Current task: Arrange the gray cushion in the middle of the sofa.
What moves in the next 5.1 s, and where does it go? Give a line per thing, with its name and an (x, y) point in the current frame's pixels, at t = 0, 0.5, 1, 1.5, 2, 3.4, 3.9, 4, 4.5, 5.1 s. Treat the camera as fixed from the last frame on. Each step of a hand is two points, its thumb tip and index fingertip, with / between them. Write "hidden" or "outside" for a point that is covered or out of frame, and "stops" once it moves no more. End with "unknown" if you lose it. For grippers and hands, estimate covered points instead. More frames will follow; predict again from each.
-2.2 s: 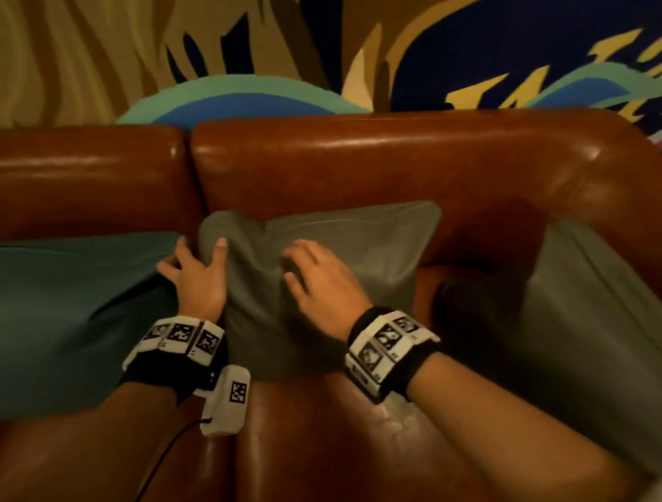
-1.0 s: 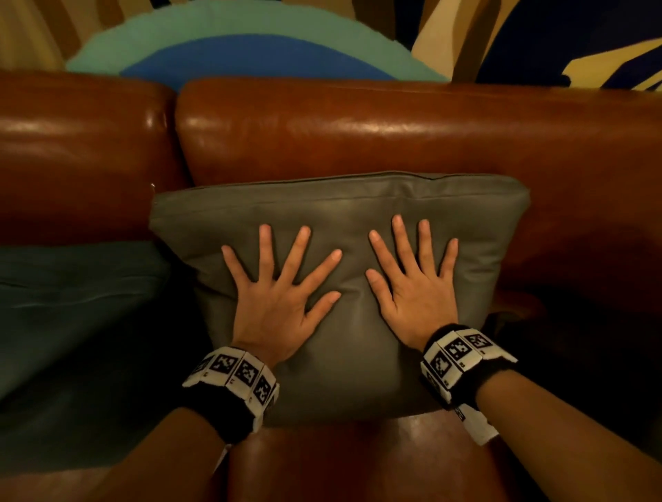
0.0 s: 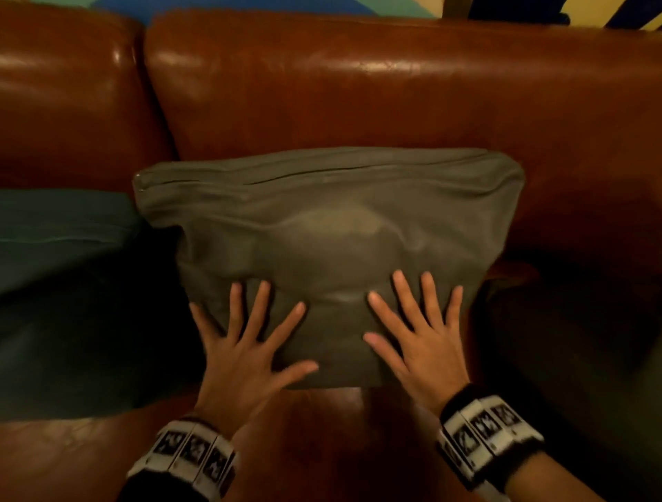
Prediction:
gray zippered cushion: (333, 259) (334, 251) (335, 248) (355, 259) (380, 261) (373, 247) (360, 267) (355, 273) (367, 269) (331, 263)
left hand: (314, 358)/(300, 295) (315, 347)/(298, 271) (334, 226)/(324, 181) (144, 152)/(125, 154) (124, 145)/(137, 182) (161, 213)/(168, 254) (153, 144)/(166, 183) (145, 157)/(153, 199) (124, 161)/(131, 222) (89, 191)/(94, 195)
right hand: (370, 328)/(373, 282) (377, 332)/(386, 269) (354, 211)/(350, 173) (536, 191)/(540, 185) (623, 137)/(569, 182) (559, 230)/(549, 221) (577, 186)/(564, 200) (571, 197)/(566, 208) (213, 250)/(221, 212) (594, 185)/(595, 232)

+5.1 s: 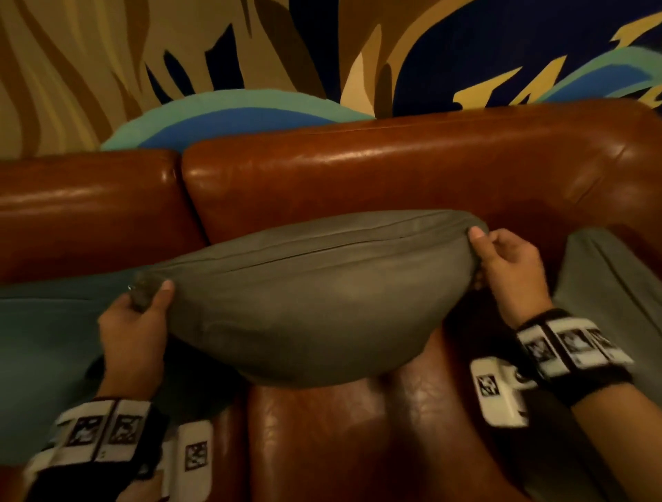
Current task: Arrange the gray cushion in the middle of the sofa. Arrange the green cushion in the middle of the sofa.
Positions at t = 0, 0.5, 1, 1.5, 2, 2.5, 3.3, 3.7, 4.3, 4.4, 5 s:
gray zippered cushion: (321, 295) (345, 301) (353, 290) stops
green zippered cushion: (52, 362) (52, 362) (52, 362) (52, 362) (52, 362) (52, 362) (52, 362) (52, 362) (52, 362) (52, 362) outside
left hand: (172, 273)/(170, 274) (234, 277)/(236, 274) (229, 261)/(230, 266) (209, 235)/(220, 258) (208, 243)/(232, 271) (203, 265)/(235, 279) (179, 300)/(221, 319) (212, 254)/(234, 280) (173, 290)/(196, 317) (152, 313)/(165, 339) outside
right hand: (470, 226)/(476, 253) (466, 243)/(457, 251) (480, 237)/(473, 256) (481, 183)/(474, 214) (486, 213)/(480, 239) (486, 232)/(469, 247) (510, 243)/(484, 255) (489, 224)/(468, 248) (541, 207)/(521, 225) (470, 209)/(466, 236) (157, 284)/(195, 292)

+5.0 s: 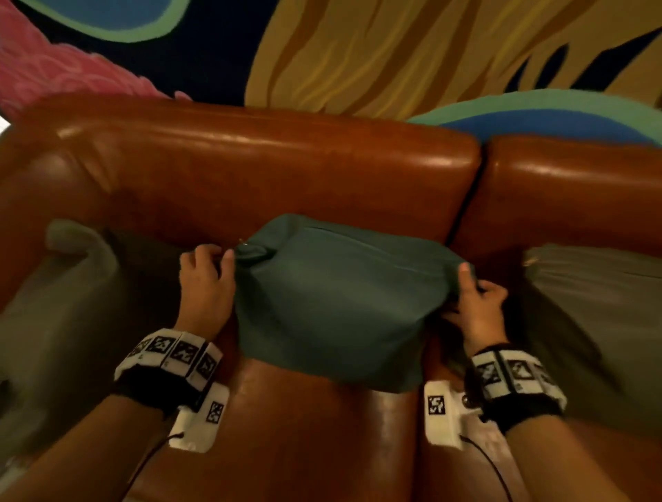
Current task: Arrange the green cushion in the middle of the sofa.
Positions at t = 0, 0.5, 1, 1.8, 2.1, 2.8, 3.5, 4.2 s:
green zippered cushion: (341, 300) (376, 315) (368, 310) (354, 298) (345, 288) (353, 276) stops
left hand: (231, 255)/(220, 253) (200, 245)/(199, 256) (246, 260)/(249, 255) (234, 221)/(236, 235) (212, 213)/(193, 205) (341, 272)/(345, 236) (322, 244)/(315, 202) (324, 292)/(298, 248)
right hand: (456, 262)/(470, 279) (468, 268)/(475, 274) (470, 251)/(470, 263) (451, 254)/(455, 259) (485, 254)/(466, 269) (346, 268)/(355, 239) (372, 249)/(385, 216) (345, 308)/(375, 263)

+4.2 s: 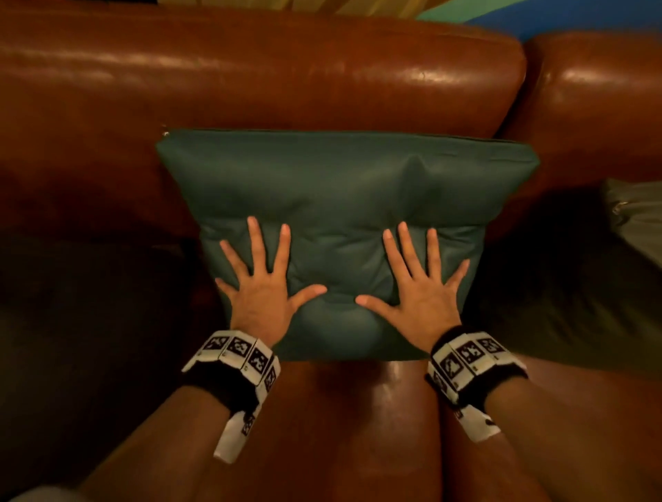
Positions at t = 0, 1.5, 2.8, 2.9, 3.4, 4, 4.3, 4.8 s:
green zippered cushion: (343, 238) (361, 290) (350, 298) (349, 297) (354, 301) (356, 293) (355, 295) (344, 282)
left hand: (329, 280)/(282, 224) (187, 185)/(163, 196) (158, 223)/(145, 230) (163, 223)/(146, 228) (177, 269)/(169, 253) (154, 239)/(172, 256) (159, 235)/(181, 254) (159, 230)/(171, 235)
right hand: (359, 296)/(390, 232) (249, 235)/(289, 166) (571, 210)/(553, 245) (581, 218)/(567, 243) (539, 264)/(529, 256) (552, 277)/(555, 288) (453, 248)/(479, 221) (487, 240)/(496, 209)

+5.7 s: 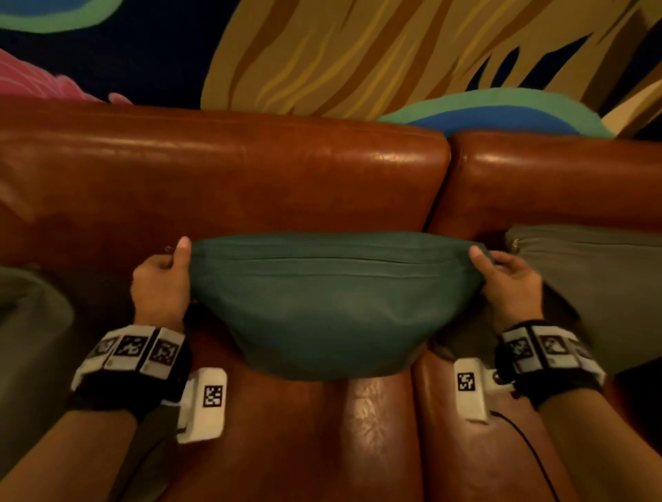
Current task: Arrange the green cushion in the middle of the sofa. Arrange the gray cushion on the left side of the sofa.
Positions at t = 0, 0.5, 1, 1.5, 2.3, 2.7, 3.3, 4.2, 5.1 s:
green zippered cushion: (331, 300) (333, 300) (331, 294) (340, 296) (352, 299) (349, 302) (350, 306) (164, 328) (164, 328)
gray zippered cushion: (41, 347) (41, 347) (41, 347) (41, 347) (41, 347) (41, 347) (41, 347) (41, 347) (79, 353)
left hand: (191, 230)/(191, 257) (179, 236)/(188, 255) (203, 242)/(207, 263) (210, 214)/(198, 237) (213, 266)/(201, 286) (213, 225)/(202, 249) (203, 226)/(215, 257) (130, 455)/(147, 469) outside
right hand: (472, 247)/(479, 253) (462, 256)/(455, 262) (455, 261)/(451, 279) (480, 229)/(469, 242) (484, 266)/(493, 267) (484, 230)/(472, 245) (486, 247)/(475, 256) (274, 351)/(279, 370) outside

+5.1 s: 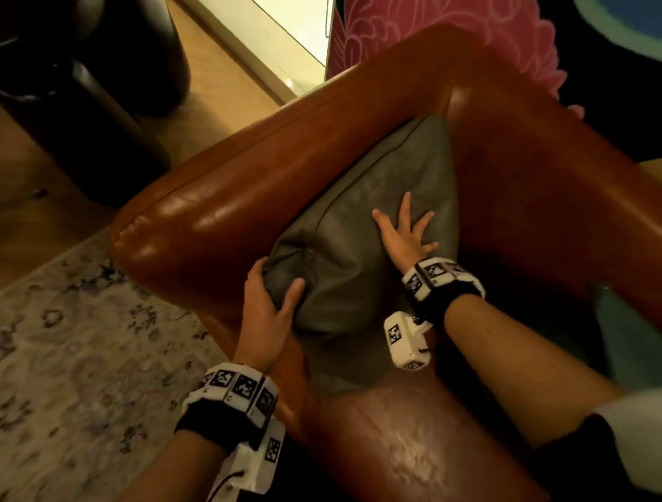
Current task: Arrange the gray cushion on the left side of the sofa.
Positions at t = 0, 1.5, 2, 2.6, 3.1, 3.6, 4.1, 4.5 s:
gray zippered cushion: (362, 254) (334, 256) (344, 281) (360, 286) (342, 278) (342, 273) (344, 277) (354, 288)
left hand: (305, 283)/(269, 254) (377, 292)/(351, 243) (246, 309)/(222, 299) (229, 339)/(227, 333) (246, 314)/(210, 291) (336, 285)/(316, 246) (361, 324)/(349, 281) (258, 319)/(229, 301)
right hand: (372, 210)/(405, 196) (360, 195)/(370, 165) (439, 153)/(448, 158) (318, 344)/(296, 313) (399, 219)/(404, 187) (401, 244)/(405, 214) (426, 253)/(437, 229) (459, 205)/(445, 213)

